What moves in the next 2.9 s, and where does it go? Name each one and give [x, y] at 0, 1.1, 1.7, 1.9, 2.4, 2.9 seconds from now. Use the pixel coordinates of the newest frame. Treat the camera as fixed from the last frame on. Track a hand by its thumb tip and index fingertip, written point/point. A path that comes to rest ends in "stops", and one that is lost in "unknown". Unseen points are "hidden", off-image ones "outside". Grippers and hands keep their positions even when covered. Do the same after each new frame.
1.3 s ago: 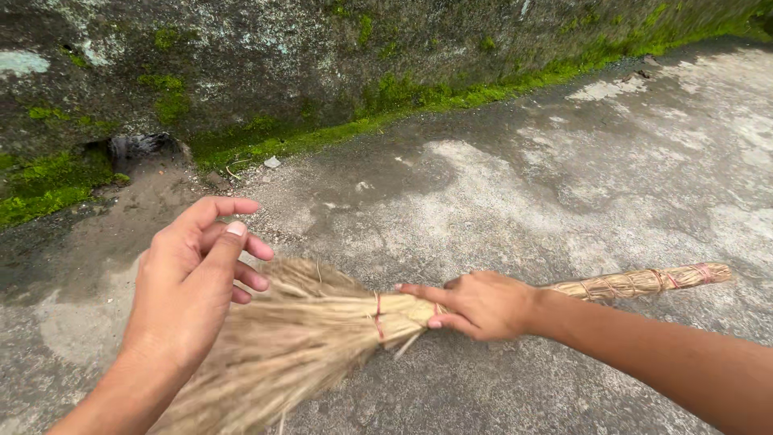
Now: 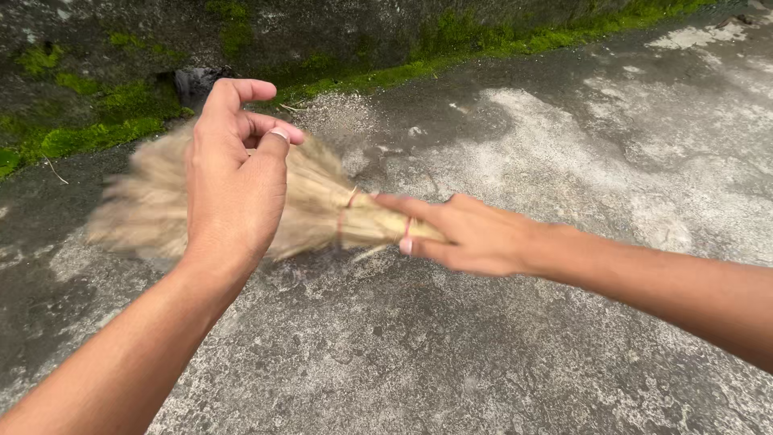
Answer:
straw hand broom: [411, 226] outside [678, 257] outside [768, 212] [441, 224]
left hand: [274, 136]/[268, 99] [524, 223]/[513, 202] [671, 229]/[612, 231] [696, 211]/[628, 200] [594, 209]/[544, 191] [400, 167]/[391, 182]
right hand: [396, 244]/[374, 202] outside [740, 299]/[688, 209] [772, 263]/[770, 188] [749, 239]/outside [449, 284]/[441, 198]

